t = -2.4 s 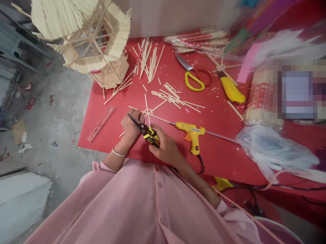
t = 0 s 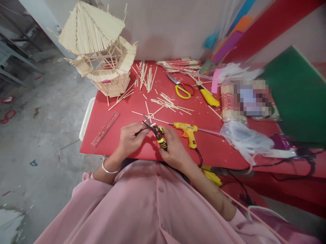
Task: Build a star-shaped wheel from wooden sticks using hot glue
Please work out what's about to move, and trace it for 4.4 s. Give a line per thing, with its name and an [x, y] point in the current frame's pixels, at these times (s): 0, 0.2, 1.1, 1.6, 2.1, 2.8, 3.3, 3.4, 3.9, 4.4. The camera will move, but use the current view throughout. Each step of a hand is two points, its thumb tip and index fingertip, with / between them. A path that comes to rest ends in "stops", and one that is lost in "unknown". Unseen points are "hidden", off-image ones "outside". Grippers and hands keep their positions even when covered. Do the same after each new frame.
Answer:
yellow and black cutting pliers: [158, 134] [159, 134] [157, 135] [160, 140] [161, 140] [161, 138] [158, 141] [158, 142] [173, 142] [199, 105]
long thin wooden stick: [144, 127] [145, 127] [143, 127] [142, 125] [143, 124] [122, 127] [121, 109] stops
left hand: [148, 128]/[150, 133] [147, 129]/[148, 136] [148, 129]/[145, 136] [146, 124]/[146, 130] [147, 124]/[148, 129] [140, 118]/[141, 120] [148, 121]/[148, 108] [148, 122]/[148, 113] [149, 117]/[148, 114] [145, 114]/[144, 114]
right hand: [158, 144]/[157, 128] [159, 144]/[158, 126] [160, 146]/[157, 129] [164, 152]/[157, 138] [164, 151]/[158, 139] [163, 155]/[157, 147] [166, 157]/[149, 150] [169, 159]/[149, 155] [187, 153]/[170, 156] [194, 111]/[198, 106]

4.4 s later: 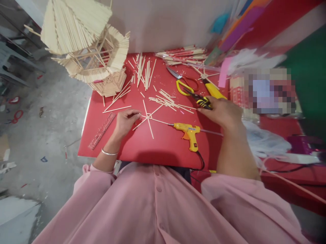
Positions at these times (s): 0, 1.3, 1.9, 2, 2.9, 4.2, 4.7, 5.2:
yellow hot glue gun: [189, 132] [178, 120] [165, 115] [163, 115] [162, 115] [163, 116] stops
right hand: [196, 109]/[201, 102] [174, 130]/[180, 124] [166, 123]/[171, 113] [165, 123]/[170, 113] [164, 123]/[168, 115] [165, 124]/[169, 116] [167, 121]/[173, 115] [168, 122]/[173, 117]

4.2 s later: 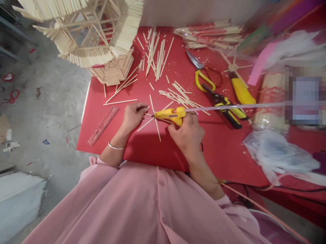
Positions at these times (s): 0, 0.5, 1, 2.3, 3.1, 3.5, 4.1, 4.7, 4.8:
yellow hot glue gun: [173, 115] [176, 113] [175, 114] [187, 115] [222, 142] [215, 133] stops
left hand: [147, 109]/[149, 109] [148, 110]/[150, 111] [148, 113]/[152, 114] [147, 115]/[153, 116] [147, 113]/[151, 113] stops
right hand: [173, 124]/[180, 114] [176, 121]/[184, 114] [177, 122]/[184, 117] [180, 124]/[189, 122] [207, 147]/[207, 154] [180, 129]/[177, 127] [156, 120]/[152, 115] stops

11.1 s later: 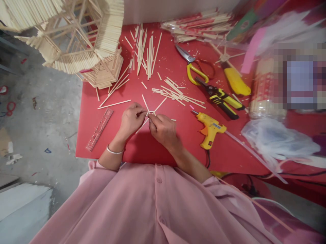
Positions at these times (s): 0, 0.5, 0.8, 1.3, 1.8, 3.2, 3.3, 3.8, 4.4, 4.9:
left hand: [144, 112]/[147, 115] [144, 114]/[147, 115] [144, 116]/[147, 115] [144, 116]/[147, 115] [144, 115]/[147, 114] [144, 111]/[146, 111] [144, 111]/[146, 112] [144, 111]/[147, 112] [138, 106]/[141, 108] [139, 108]/[141, 110]
right hand: [151, 119]/[147, 114] [151, 119]/[147, 115] [151, 119]/[147, 115] [151, 119]/[147, 114] [153, 120]/[148, 116] [152, 116]/[147, 111] [151, 116]/[147, 110] [152, 117]/[147, 111] [161, 111]/[155, 106] [154, 113]/[150, 109]

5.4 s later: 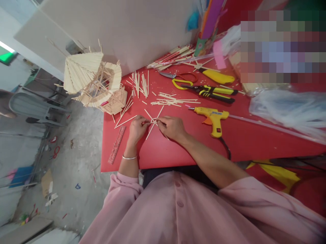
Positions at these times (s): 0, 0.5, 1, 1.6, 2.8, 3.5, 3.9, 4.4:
yellow and black cutting pliers: [210, 92] [210, 92] [210, 92] [210, 92] [206, 91] [184, 117] [173, 127] [170, 125]
long thin wooden stick: [126, 121] [126, 121] [126, 121] [126, 121] [126, 121] [126, 125] [140, 118] [140, 126]
left hand: [148, 122]/[150, 123] [148, 122]/[150, 123] [145, 124]/[150, 123] [140, 118]/[142, 120] [142, 117]/[146, 117] [131, 119]/[133, 119] [143, 116]/[145, 114] [149, 121]/[151, 122]
right hand: [158, 121]/[154, 120] [159, 122]/[155, 121] [159, 122]/[155, 121] [165, 116]/[161, 114] [210, 101]/[209, 93] [183, 133]/[179, 128] [174, 135]/[172, 124] [170, 133]/[173, 115]

